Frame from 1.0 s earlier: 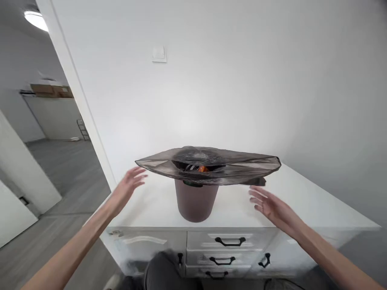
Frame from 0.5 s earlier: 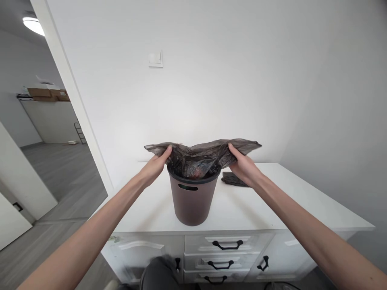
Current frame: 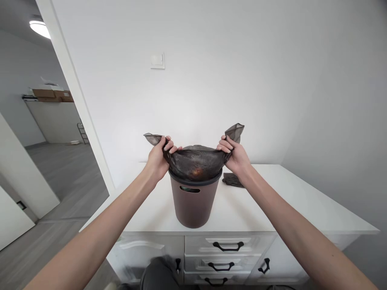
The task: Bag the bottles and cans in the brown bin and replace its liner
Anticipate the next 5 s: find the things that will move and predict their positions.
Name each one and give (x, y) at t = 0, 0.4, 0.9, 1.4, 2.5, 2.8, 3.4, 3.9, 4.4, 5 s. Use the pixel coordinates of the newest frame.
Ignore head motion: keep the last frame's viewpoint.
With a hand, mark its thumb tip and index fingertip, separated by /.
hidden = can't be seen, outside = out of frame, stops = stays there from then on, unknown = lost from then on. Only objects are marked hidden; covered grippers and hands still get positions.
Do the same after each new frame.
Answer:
dark bag of bottles and cans: (196, 163) (196, 165) (196, 160) (194, 166) (194, 172) (195, 172) (191, 171) stops
left hand: (166, 136)/(169, 139) (182, 137)/(184, 139) (180, 130)/(179, 127) (186, 131)/(187, 146) (187, 151)/(186, 162) (194, 158)/(192, 171) (185, 158)/(185, 168) (185, 145)/(188, 170) (182, 148)/(182, 160) (176, 133)/(179, 147)
right hand: (224, 135)/(227, 139) (202, 134)/(203, 140) (211, 129)/(215, 132) unknown

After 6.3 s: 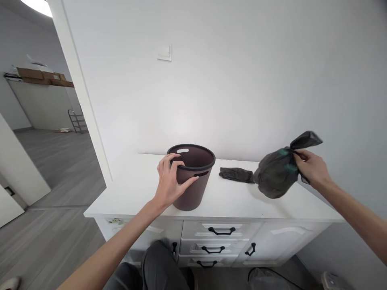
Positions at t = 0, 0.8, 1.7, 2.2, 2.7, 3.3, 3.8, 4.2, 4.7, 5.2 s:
empty dark bin liner: (236, 175) (236, 175) (236, 175) (236, 175) (236, 175) (236, 175) (236, 175) (232, 172) (224, 178) (214, 229)
left hand: (195, 177)/(185, 168) (183, 186)/(165, 164) (161, 191)/(156, 183) (161, 191)/(156, 182) (161, 190)/(157, 182) (161, 190)/(157, 182) (160, 189)/(157, 182) (161, 190)/(157, 182) (161, 191)/(157, 183) (194, 243)/(190, 209)

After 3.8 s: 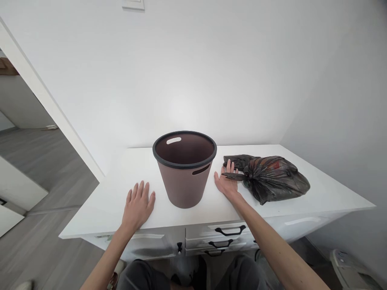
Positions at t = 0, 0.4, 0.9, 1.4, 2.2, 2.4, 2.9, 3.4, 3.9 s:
empty dark bin liner: (238, 162) (238, 162) (229, 172) (221, 269) outside outside outside outside (219, 282)
left hand: (153, 195)/(148, 184) (153, 195)/(148, 185) (153, 197)/(148, 186) outside/(190, 233) outside/(159, 282) outside/(149, 283) outside/(149, 266) outside outside
right hand: (217, 173)/(222, 166) (221, 170)/(228, 166) (214, 194)/(218, 184) outside/(235, 281) outside/(255, 258) outside/(258, 247) outside/(210, 281) outside/(256, 283) outside

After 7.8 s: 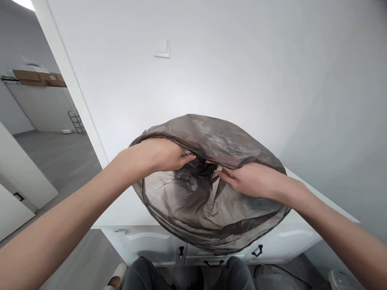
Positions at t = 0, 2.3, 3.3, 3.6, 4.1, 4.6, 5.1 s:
brown plastic bin: (196, 179) (196, 179) (213, 153) (231, 157) (237, 160) stops
empty dark bin liner: (207, 185) (194, 176) (213, 147) (232, 151) (238, 154) stops
right hand: (218, 173)/(212, 168) (225, 182)/(220, 169) (218, 149)/(226, 150) (234, 149)/(243, 150) (242, 155)/(247, 150) (211, 194)/(209, 192) (210, 192)/(210, 194)

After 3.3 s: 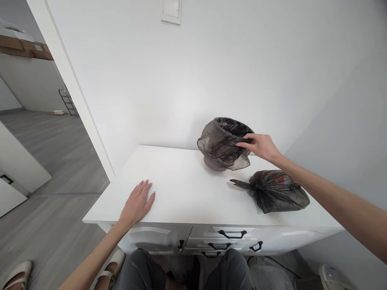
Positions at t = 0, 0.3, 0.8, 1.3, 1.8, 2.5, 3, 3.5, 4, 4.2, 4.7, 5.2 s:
brown plastic bin: (225, 147) (242, 153) (248, 156) stops
dark bag of bottles and cans: (278, 191) (278, 191) (278, 191) (278, 191) (278, 191) (278, 191) (278, 191) (278, 191) (278, 191) (278, 191) (271, 195) (210, 181)
empty dark bin liner: (226, 140) (244, 145) (250, 150) (253, 149) stops
left hand: (155, 194)/(152, 185) (154, 194)/(152, 185) (155, 194)/(153, 185) (155, 193)/(153, 184) (156, 193)/(153, 184) (156, 193)/(154, 184) (157, 192)/(154, 184) (156, 192)/(154, 184) (155, 193)/(154, 185) (155, 193)/(154, 185) (154, 194)/(153, 187) (191, 208)/(190, 207)
right hand: (235, 143)/(241, 144) (249, 144)/(257, 145) (256, 150)/(261, 145) (220, 192)/(217, 189) (217, 189)/(216, 191) (223, 192)/(221, 195) (224, 193)/(226, 199) (224, 193)/(226, 201) (234, 195)/(231, 195) (254, 194)/(255, 187) (247, 201)/(248, 198) (204, 201)/(202, 200)

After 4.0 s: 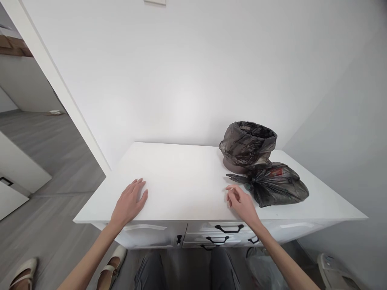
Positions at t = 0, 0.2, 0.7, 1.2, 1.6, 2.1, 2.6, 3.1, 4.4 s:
dark bag of bottles and cans: (278, 184) (278, 184) (266, 189) (201, 178) (197, 181) (203, 181) (203, 184) (196, 185) (191, 198)
left hand: (147, 192)/(146, 184) (146, 193)/(146, 184) (145, 193)/(145, 186) (181, 207)/(182, 206) (189, 199)/(195, 194) (191, 188)/(190, 191) (192, 182)/(188, 183) (166, 166)/(162, 169) (184, 205)/(172, 186)
right hand: (228, 192)/(225, 191) (249, 189)/(250, 182) (242, 196)/(243, 193) (196, 199)/(194, 198) (202, 198)/(197, 198) (214, 204)/(212, 197) (202, 207)/(203, 208) (223, 209)/(224, 213) (232, 225)/(231, 222)

